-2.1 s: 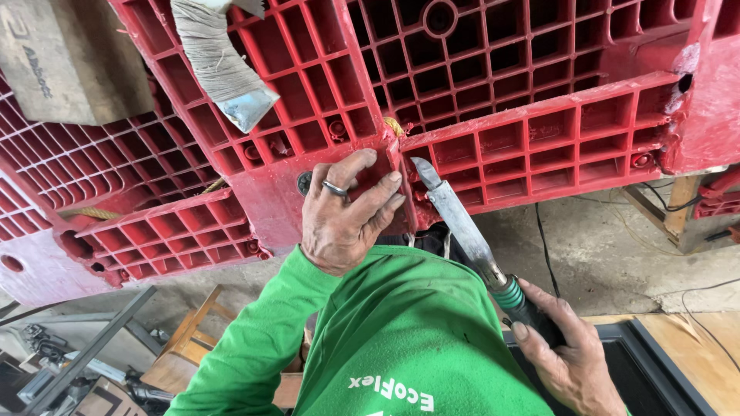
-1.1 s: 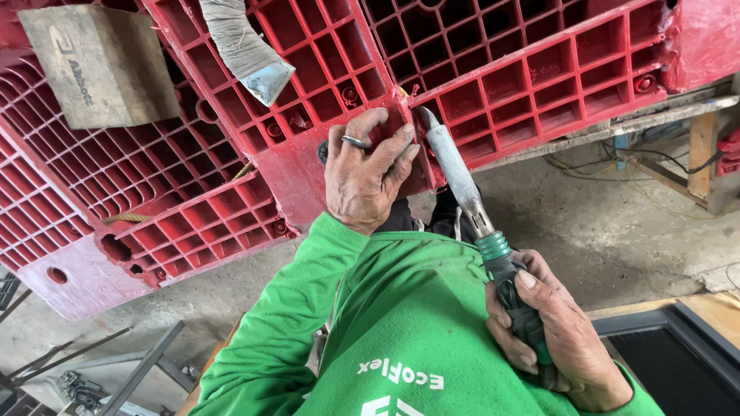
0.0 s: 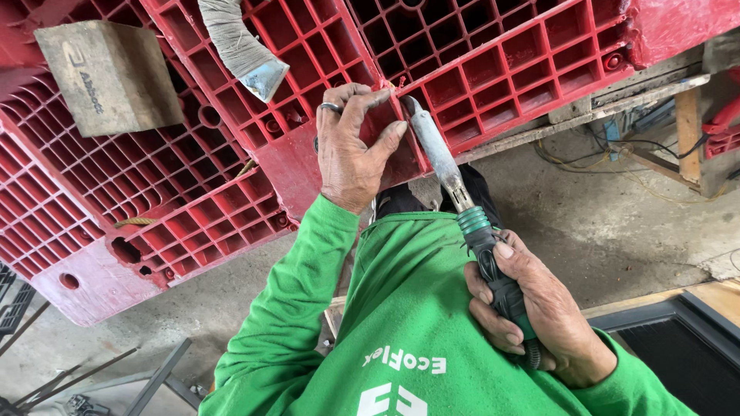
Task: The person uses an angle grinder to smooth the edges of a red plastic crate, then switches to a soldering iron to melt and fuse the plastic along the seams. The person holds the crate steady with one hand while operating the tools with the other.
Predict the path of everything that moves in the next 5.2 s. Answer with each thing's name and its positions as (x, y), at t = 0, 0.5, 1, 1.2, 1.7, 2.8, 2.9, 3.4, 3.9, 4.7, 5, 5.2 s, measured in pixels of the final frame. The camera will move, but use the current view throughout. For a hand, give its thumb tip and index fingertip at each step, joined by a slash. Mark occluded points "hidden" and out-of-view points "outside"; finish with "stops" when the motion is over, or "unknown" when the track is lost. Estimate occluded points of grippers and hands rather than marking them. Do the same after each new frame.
green-handled soldering iron: (471, 216) (470, 222) (457, 220) (457, 219) (456, 218) (458, 217) (464, 215) (478, 212) (482, 205) (490, 197) (489, 201) (485, 204)
right hand: (506, 244)/(489, 252) (503, 250)/(491, 258) (489, 250)/(473, 275) (490, 253)/(453, 250) (488, 249)/(449, 245) (493, 250)/(458, 245) (497, 241)/(475, 244) (491, 256)/(496, 217) (496, 246)/(498, 208) (501, 235)/(515, 196) (508, 252)/(508, 230) (511, 242)/(499, 248)

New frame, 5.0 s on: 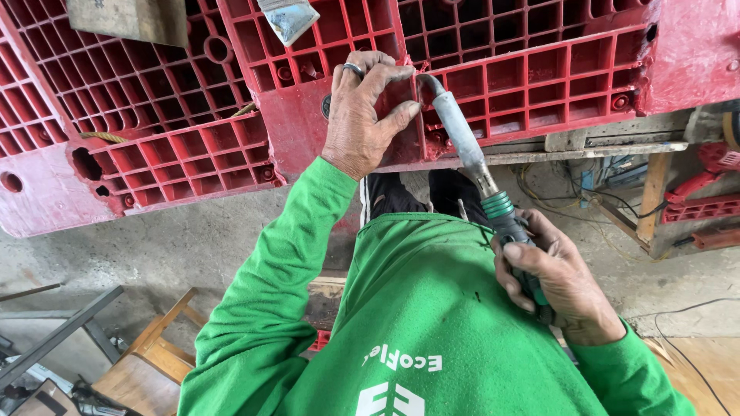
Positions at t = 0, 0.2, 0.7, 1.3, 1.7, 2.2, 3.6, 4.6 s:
green-handled soldering iron: (494, 199) (492, 199) (474, 203) (502, 198) (501, 175) (507, 174) (518, 160) (522, 150)
left hand: (420, 111)/(408, 74) (421, 109)/(408, 73) (416, 108)/(404, 70) (417, 104)/(405, 66) (413, 102)/(405, 61) (411, 100)/(399, 61) (425, 88)/(405, 44) (410, 82)/(402, 45)
right hand: (509, 247)/(505, 231) (515, 235)/(496, 245) (501, 237)/(463, 221) (507, 250)/(523, 192) (513, 234)/(534, 166) (524, 234)/(535, 166) (543, 211)/(541, 161) (548, 195)/(539, 146)

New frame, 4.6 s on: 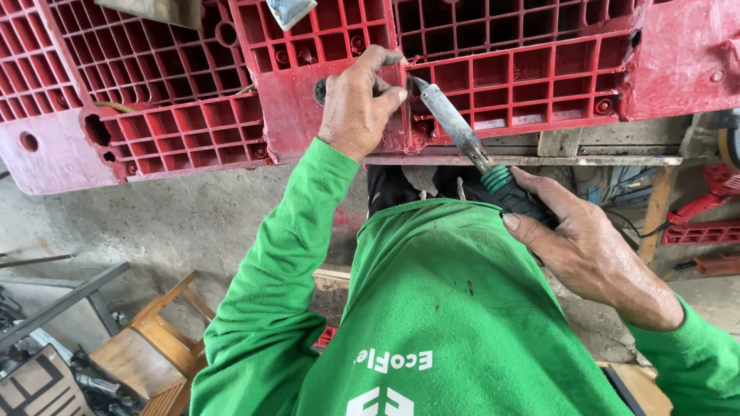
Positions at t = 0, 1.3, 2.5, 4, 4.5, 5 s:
green-handled soldering iron: (493, 174) (456, 187) (481, 214) (486, 220) (488, 218) (493, 211)
left hand: (400, 93)/(396, 58) (368, 99)/(363, 69) (391, 117)/(385, 116) (398, 123)/(392, 119) stops
right hand: (509, 220)/(511, 173) (469, 234)/(471, 187) (500, 251)/(494, 215) (508, 248)/(496, 216) (508, 247)/(497, 217) (513, 241)/(506, 206)

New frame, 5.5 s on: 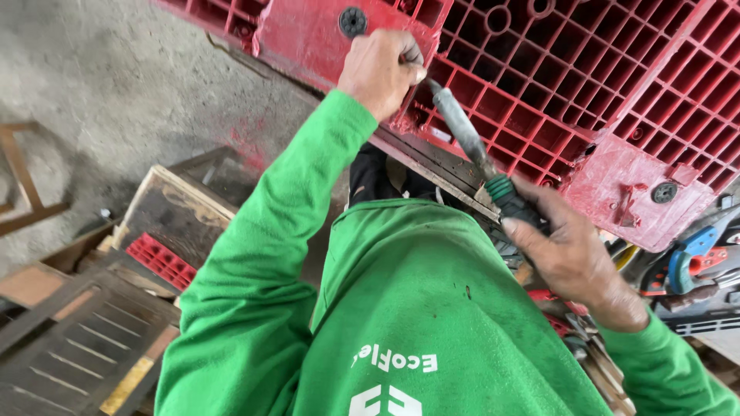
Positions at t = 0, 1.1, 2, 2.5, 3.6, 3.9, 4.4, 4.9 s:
green-handled soldering iron: (496, 183) (525, 134) (522, 137) (516, 139) (546, 99) (557, 87) (521, 131) (518, 138)
left hand: (420, 69)/(416, 65) (444, 66)/(451, 34) (439, 68)/(445, 38) (437, 67)/(443, 38) (439, 62)/(455, 30) (437, 66)/(453, 34) (430, 72)/(448, 38) (435, 72)/(450, 40)
right hand: (505, 225)/(509, 183) (578, 187)/(533, 155) (569, 191)/(531, 151) (566, 190)/(524, 153) (613, 138)/(574, 109) (600, 123)/(581, 80) (571, 194)/(540, 148) (568, 193)/(528, 158)

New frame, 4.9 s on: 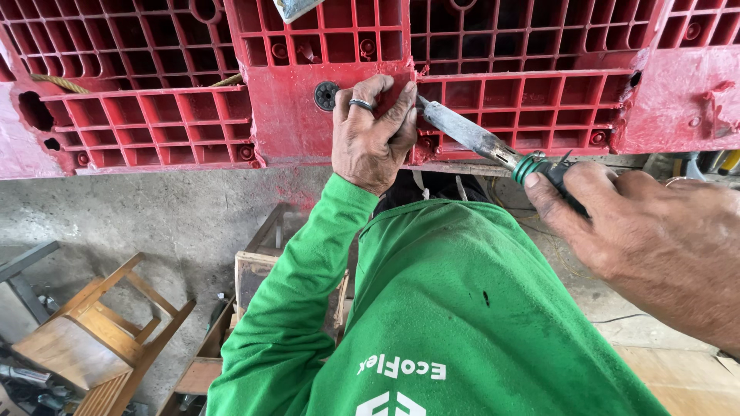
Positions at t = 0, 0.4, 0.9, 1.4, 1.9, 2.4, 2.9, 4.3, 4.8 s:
green-handled soldering iron: (520, 165) (532, 140) (541, 113) (536, 119) (522, 161) (534, 143) (537, 102) (526, 202) (512, 224)
left hand: (413, 114)/(415, 84) (410, 111)/(414, 81) (412, 109)/(417, 78) (410, 107)/(415, 76) (413, 109)/(415, 78) (413, 104)/(416, 74) (410, 98)/(413, 69) (408, 116)/(407, 73) (409, 124)/(411, 70)
right hand: (592, 222)/(538, 185) (607, 176)/(582, 151) (611, 157)/(567, 109) (603, 164)/(562, 127) (594, 216)/(542, 177) (598, 190)/(566, 150) (616, 148)/(570, 99) (551, 251)/(544, 199) (535, 271)/(532, 225)

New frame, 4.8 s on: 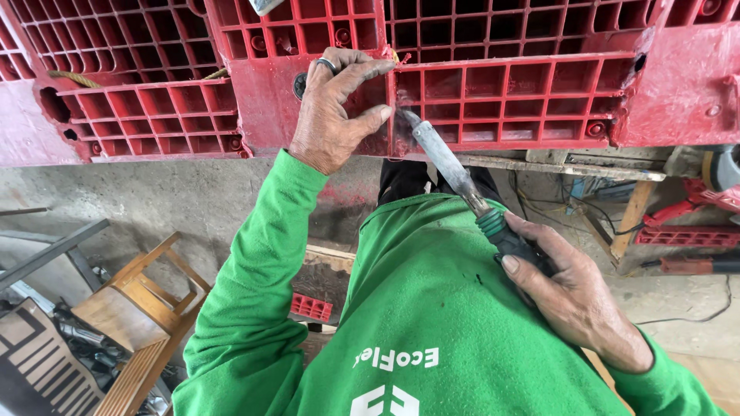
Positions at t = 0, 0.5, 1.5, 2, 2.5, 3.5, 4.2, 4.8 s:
green-handled soldering iron: (489, 220) (479, 223) (481, 209) (484, 209) (487, 207) (485, 195) (491, 183) (501, 180)
left hand: (389, 119)/(390, 65) (385, 115)/(385, 63) (387, 99)/(382, 95) (383, 110)/(377, 99) (389, 127)/(394, 93) (384, 113)/(391, 91) (390, 103)/(393, 80) (394, 101)/(399, 76)
right hand: (510, 266)/(510, 221) (498, 261)/(491, 222) (506, 238)/(485, 209) (509, 238)/(486, 208) (507, 234)/(491, 207) (507, 223)/(492, 187) (519, 210)/(502, 180) (529, 209)/(508, 175)

